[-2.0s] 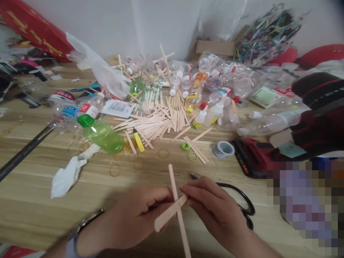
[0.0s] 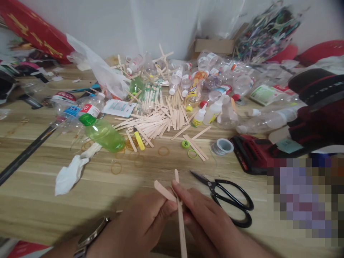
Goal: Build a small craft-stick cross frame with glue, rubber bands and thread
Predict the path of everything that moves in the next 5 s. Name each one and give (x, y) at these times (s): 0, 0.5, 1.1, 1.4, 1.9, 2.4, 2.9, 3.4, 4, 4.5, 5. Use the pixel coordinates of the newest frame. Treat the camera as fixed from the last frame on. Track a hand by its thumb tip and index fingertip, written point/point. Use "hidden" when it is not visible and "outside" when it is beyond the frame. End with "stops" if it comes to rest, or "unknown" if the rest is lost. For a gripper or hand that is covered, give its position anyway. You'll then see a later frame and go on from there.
craft-stick cross on a wooden skewer: (178, 203) (180, 211) (181, 210) (182, 210) (184, 209) (183, 204) (178, 195) (181, 193) (186, 179) (192, 183) (186, 175)
left hand: (173, 199)/(177, 219) (180, 209)/(180, 234) (179, 206)/(179, 233) (175, 209)/(180, 234) (179, 210)/(183, 229) (177, 203)/(184, 219) (170, 197)/(178, 205) (171, 198)/(182, 197) (163, 185)/(170, 187) (163, 187)/(172, 187) (176, 188)/(174, 199)
right hand: (184, 217)/(174, 185) (186, 221)/(174, 187) (185, 224)/(172, 190) (189, 216)/(177, 197) (189, 217)/(178, 200) (186, 214)/(178, 193) (187, 196)/(181, 196) (190, 192)/(187, 196) (203, 170)/(196, 172) (208, 181)/(201, 194) (212, 176)/(211, 195)

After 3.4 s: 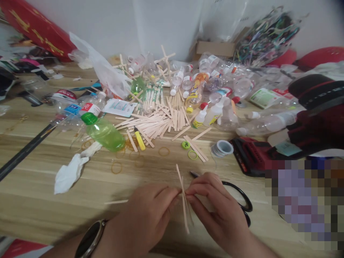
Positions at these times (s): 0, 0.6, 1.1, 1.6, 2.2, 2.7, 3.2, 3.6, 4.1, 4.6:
craft-stick cross on a wooden skewer: (182, 193) (185, 178) (193, 179) (188, 173) (180, 167) (175, 167) (171, 167) (168, 170) (172, 172) (177, 173)
left hand: (172, 198)/(183, 197) (165, 185)/(171, 187) (164, 187)/(173, 187) (178, 189)/(175, 199) (180, 180)/(177, 187) (180, 177)/(175, 180) (178, 176)/(175, 177) (179, 181)/(176, 180) (183, 186)/(179, 180) (181, 190)/(182, 191)
right hand: (191, 192)/(189, 196) (204, 171)/(198, 173) (209, 182)/(203, 195) (213, 177)/(212, 196) (204, 183)/(195, 191) (199, 188)/(192, 199) (193, 195)/(181, 199) (180, 196)/(176, 204) (171, 205)/(173, 212) (175, 211)/(178, 220)

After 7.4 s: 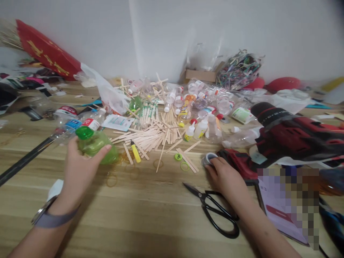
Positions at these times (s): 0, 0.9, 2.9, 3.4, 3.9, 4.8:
green plastic bottle: (98, 145) (166, 159) (169, 164) stops
pale blue spool of thread: (210, 160) (206, 171) (206, 161) (209, 147) (213, 147) (213, 147)
left hand: (109, 143)/(87, 132) (173, 167)/(162, 144) unknown
right hand: (209, 163)/(208, 167) (212, 178)/(209, 182) (208, 165)/(208, 163) (211, 162)/(210, 153) (200, 180)/(197, 182) (188, 199)/(186, 203)

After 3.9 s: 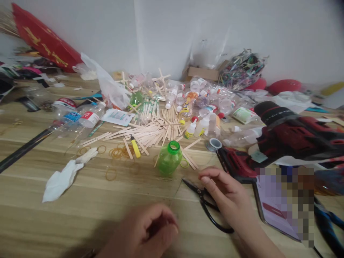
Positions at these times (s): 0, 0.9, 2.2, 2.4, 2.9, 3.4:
green plastic bottle: (169, 159) (169, 159) (170, 159) (166, 157) (161, 178) (157, 181)
left hand: (171, 222)/(173, 230) (175, 190)/(181, 198) (178, 169)/(162, 141) (175, 162)/(166, 145) (159, 166)/(166, 161) (158, 163)/(167, 158)
right hand: (201, 176)/(199, 177) (189, 194)/(187, 198) (209, 176)/(197, 187) (217, 171)/(204, 181) (210, 166)/(199, 175) (189, 166)/(183, 173)

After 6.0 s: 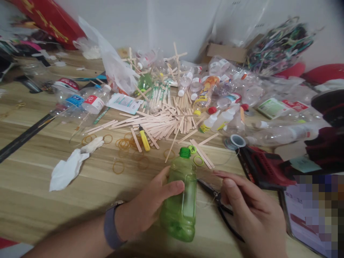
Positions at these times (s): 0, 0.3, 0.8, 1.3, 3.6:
left hand: (189, 181)/(194, 171) (191, 180)/(193, 173) (191, 182)/(192, 171) (193, 187)/(196, 169) unknown
right hand: (222, 180)/(212, 174) (223, 180)/(213, 173) (209, 193)/(199, 181) (204, 201)/(198, 201) (199, 239)/(190, 181)

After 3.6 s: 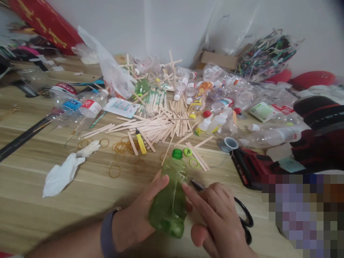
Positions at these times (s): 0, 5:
right hand: (190, 237)/(182, 182) (188, 217)/(179, 185)

